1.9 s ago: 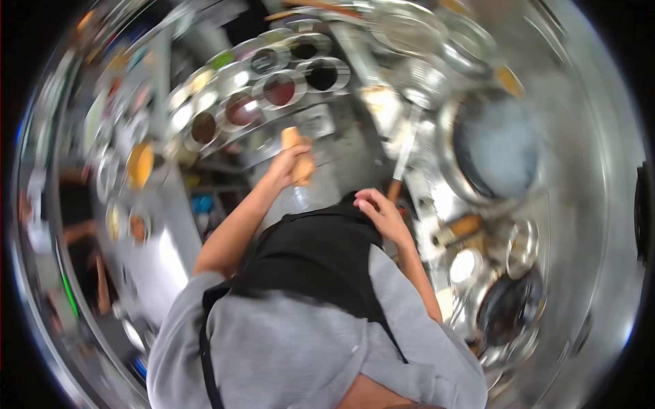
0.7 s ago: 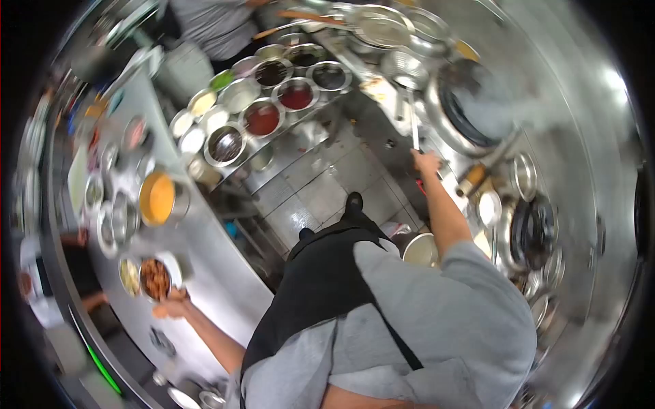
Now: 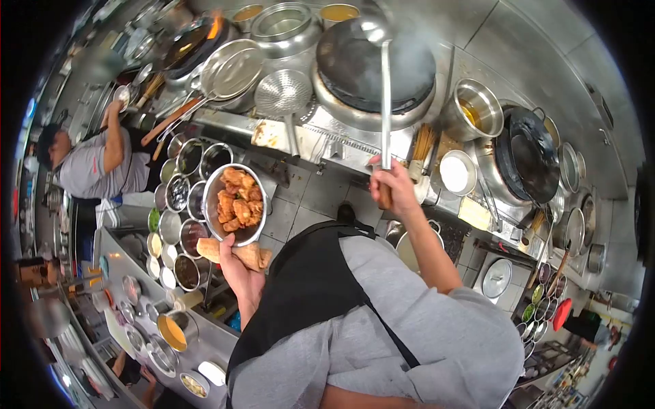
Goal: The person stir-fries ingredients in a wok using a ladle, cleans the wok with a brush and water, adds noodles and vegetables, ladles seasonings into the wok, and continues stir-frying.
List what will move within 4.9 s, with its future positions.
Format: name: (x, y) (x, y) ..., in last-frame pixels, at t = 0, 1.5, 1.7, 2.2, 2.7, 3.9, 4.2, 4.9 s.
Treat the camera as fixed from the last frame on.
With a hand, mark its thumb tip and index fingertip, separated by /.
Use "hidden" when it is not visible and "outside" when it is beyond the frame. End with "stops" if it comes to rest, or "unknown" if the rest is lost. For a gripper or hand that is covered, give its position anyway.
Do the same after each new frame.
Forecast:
orange cloth: (235, 254) (364, 52) (363, 38) (285, 52) (233, 320) (294, 145) (340, 101) (326, 137)
long steel ladle with wooden grip: (386, 107) (362, 27) (367, 29) (375, 38) (210, 161) (362, 68) (360, 68) (372, 50)
large black wok: (376, 63) (376, 63) (376, 63) (376, 63) (376, 63) (376, 63) (376, 63) (359, 73)
small steel bowl: (234, 204) (361, 60) (359, 43) (309, 37) (217, 300) hidden hidden hidden
fried meat pieces with green vegetables: (238, 200) (365, 69) (372, 70) (367, 71) (367, 71) (369, 74) (371, 69) (382, 43)
left hand: (230, 236)/(232, 228) (355, 50)/(360, 40) (352, 43)/(360, 34) (293, 45)/(278, 44) (225, 311)/(230, 310) (298, 133)/(304, 135) (337, 82)/(347, 93) (332, 122)/(337, 124)
right hand: (380, 172)/(378, 161) (383, 131)/(386, 128) (386, 136)/(390, 132) (404, 116)/(401, 109) (296, 166)/(286, 165) (407, 147)/(408, 135) (410, 149)/(412, 137) (407, 135)/(416, 119)

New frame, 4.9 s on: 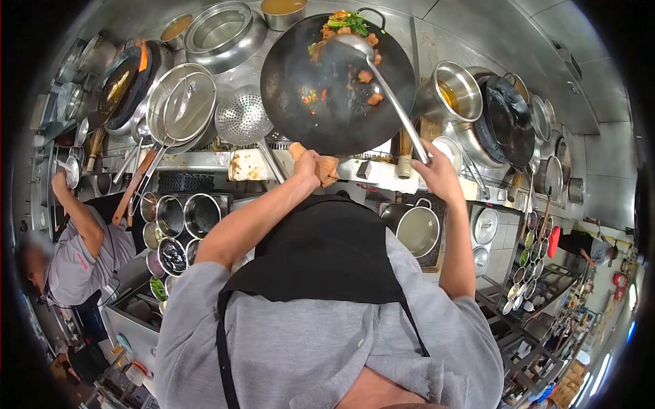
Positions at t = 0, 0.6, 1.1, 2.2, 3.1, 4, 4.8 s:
orange cloth: (317, 165) (304, 139) (300, 149) (334, 125) (325, 131) (331, 112) (326, 126)
long steel ladle with wooden grip: (392, 99) (374, 111) (359, 105) (402, 126) (414, 83) (359, 96) (394, 128)
large black wok: (338, 85) (344, 58) (344, 58) (345, 70) (344, 65) (341, 60) (342, 70)
fried meat pieces with green vegetables: (348, 36) (328, 64) (332, 77) (337, 80) (344, 35) (328, 72) (345, 62)
left hand: (320, 147)/(325, 147) (300, 114)/(322, 122) (298, 128)/(310, 132) (334, 114)/(343, 118) (327, 117)/(335, 121) (332, 101)/(329, 105) (325, 115)/(332, 119)
right hand: (414, 163)/(418, 141) (377, 153)/(378, 148) (386, 146)/(387, 131) (444, 171)/(444, 161) (430, 142)/(430, 129) (387, 139)/(387, 132) (440, 177)/(437, 166)

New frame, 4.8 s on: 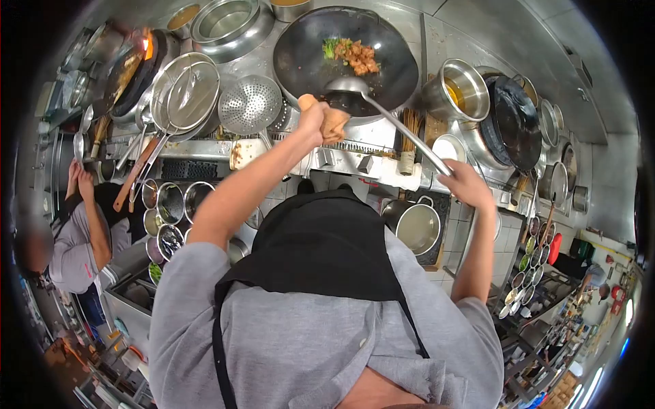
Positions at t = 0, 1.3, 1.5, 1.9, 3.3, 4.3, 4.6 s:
orange cloth: (327, 119) (329, 133) (319, 150) (322, 159) (344, 380) (356, 400) outside
long steel ladle with wooden grip: (396, 123) (375, 111) (364, 125) (369, 132) (241, 348) (264, 386) (299, 388)
large black wok: (346, 62) (353, 71) (354, 77) (357, 78) (286, 397) outside outside
fried meat pieces with green vegetables: (351, 55) (353, 53) (343, 75) (354, 77) outside outside outside
left hand: (327, 107)/(334, 112) (330, 122)/(335, 128) (323, 134)/(330, 139) (327, 148)/(329, 151) (335, 383)/(333, 377) (351, 405)/(351, 402) outside
right hand: (440, 175)/(438, 164) (394, 142)/(379, 138) (386, 154)/(368, 148) (367, 198)/(368, 192) (295, 354)/(286, 354) (285, 389)/(280, 388) (311, 393)/(308, 392)

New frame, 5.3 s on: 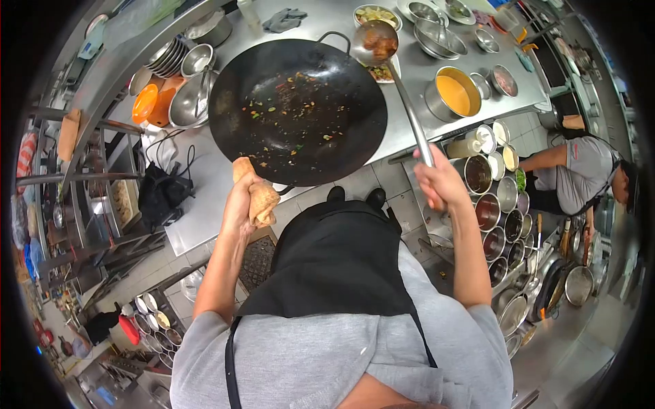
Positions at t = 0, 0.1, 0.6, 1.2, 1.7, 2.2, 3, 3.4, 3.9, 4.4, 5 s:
orange cloth: (257, 193) (260, 189) (309, 210) (463, 356) (440, 371) (466, 358) (493, 361) (475, 374) (467, 377) (452, 378) (451, 352)
long steel ladle with wooden grip: (406, 107) (411, 105) (475, 179) outside outside (481, 394) (497, 381) outside (456, 386) (451, 354) (458, 356)
large black wok: (298, 112) (297, 111) (382, 127) (469, 364) (435, 384) stops
fried meat pieces with green vegetables: (380, 49) (381, 61) (449, 173) (490, 316) hidden hidden hidden hidden hidden hidden hidden
left hand: (257, 174)/(263, 176) (260, 171)/(265, 173) (319, 196)/(319, 197) (467, 362)/(464, 357) (443, 376)/(439, 375) (465, 368)/(461, 364) (491, 365)/(493, 363) (476, 378)/(474, 376) (468, 382)/(468, 377) (450, 384)/(450, 378) (449, 359)/(447, 355)
right hand: (419, 170)/(415, 157) (418, 155)/(418, 143) (462, 247)/(462, 233) outside outside (478, 396)/(477, 397) (487, 385)/(490, 383) outside (421, 364)/(421, 365) (416, 334)/(412, 329) (367, 315)/(364, 315)

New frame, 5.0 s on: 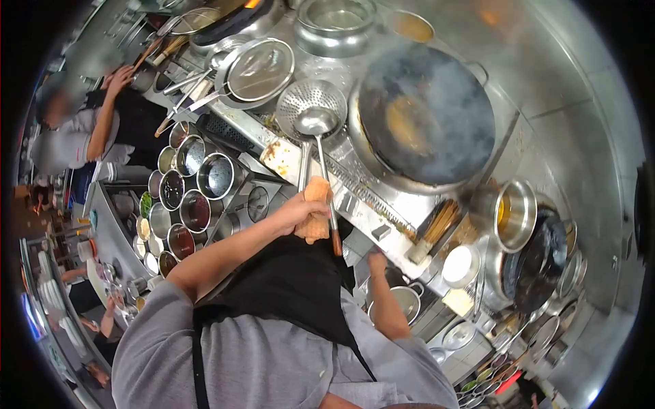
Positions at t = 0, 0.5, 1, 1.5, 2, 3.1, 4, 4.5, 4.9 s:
orange cloth: (315, 210) (295, 222) (228, 193) (175, 272) (286, 365) (367, 225) (382, 162) stops
long steel ladle with wooden grip: (324, 176) (340, 106) (354, 30) (435, 112) (394, 156) (330, 185) stops
bamboo wok brush: (434, 230) (434, 230) (434, 230) (434, 230) (434, 230) (434, 230) (421, 148) (421, 140) (408, 130)
left hand: (328, 207)/(330, 199) (288, 243)/(318, 212) (245, 212)/(238, 176) (155, 294)/(183, 309) (254, 393)/(303, 378) (383, 216)/(388, 213) (388, 158)/(384, 155) (388, 158)/(378, 156) (390, 158)/(375, 154)
right hand: (367, 249)/(372, 247) (339, 162)/(339, 157) (363, 40)/(357, 40) (460, 153)/(456, 149) (367, 228)/(378, 221) (377, 241)/(379, 222) (424, 172)/(437, 159) (423, 147)/(428, 144) (415, 146)/(419, 131)

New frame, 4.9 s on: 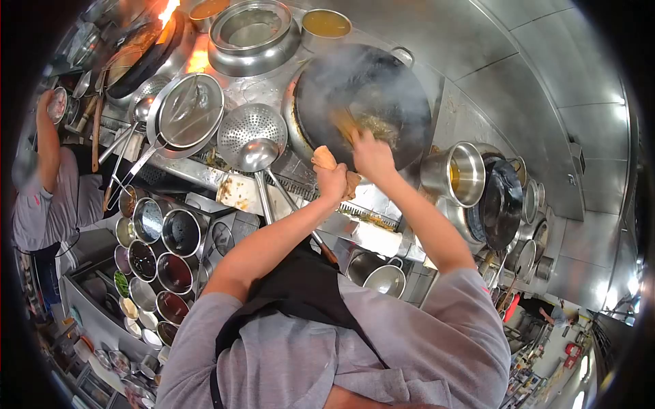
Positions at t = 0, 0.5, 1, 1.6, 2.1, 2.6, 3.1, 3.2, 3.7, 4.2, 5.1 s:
orange cloth: (337, 172) (336, 172) (307, 230) (333, 182) (336, 173) (336, 171) (317, 184) (311, 186) (360, 149) (425, 176) (334, 171)
large black wok: (363, 108) (365, 111) (370, 114) (367, 112) (364, 110) (364, 110) (362, 127) (363, 132) (395, 124) (439, 149) (369, 113)
bamboo wok brush: (350, 131) (342, 104) (359, 99) (359, 90) (379, 87) (403, 110) (384, 193) (406, 195) (415, 201) (416, 188) (400, 220)
left hand: (343, 165)/(326, 164) (345, 165)/(328, 164) (315, 228)/(316, 220) (336, 165)/(339, 174) (342, 165)/(338, 164) (341, 163)/(339, 164) (325, 175)/(322, 171) (321, 179)/(317, 173) (377, 156)/(339, 130) (426, 193)/(414, 169) (342, 162)/(339, 162)
right hand: (363, 147)/(363, 133) (355, 123)/(357, 115) (361, 115)/(364, 106) (366, 108)/(369, 100) (380, 107)/(385, 99) (407, 125)/(408, 118) (394, 204)/(391, 184) (418, 206)/(413, 195) (411, 219)/(418, 202) (406, 201)/(415, 180) (318, 251)/(322, 244)

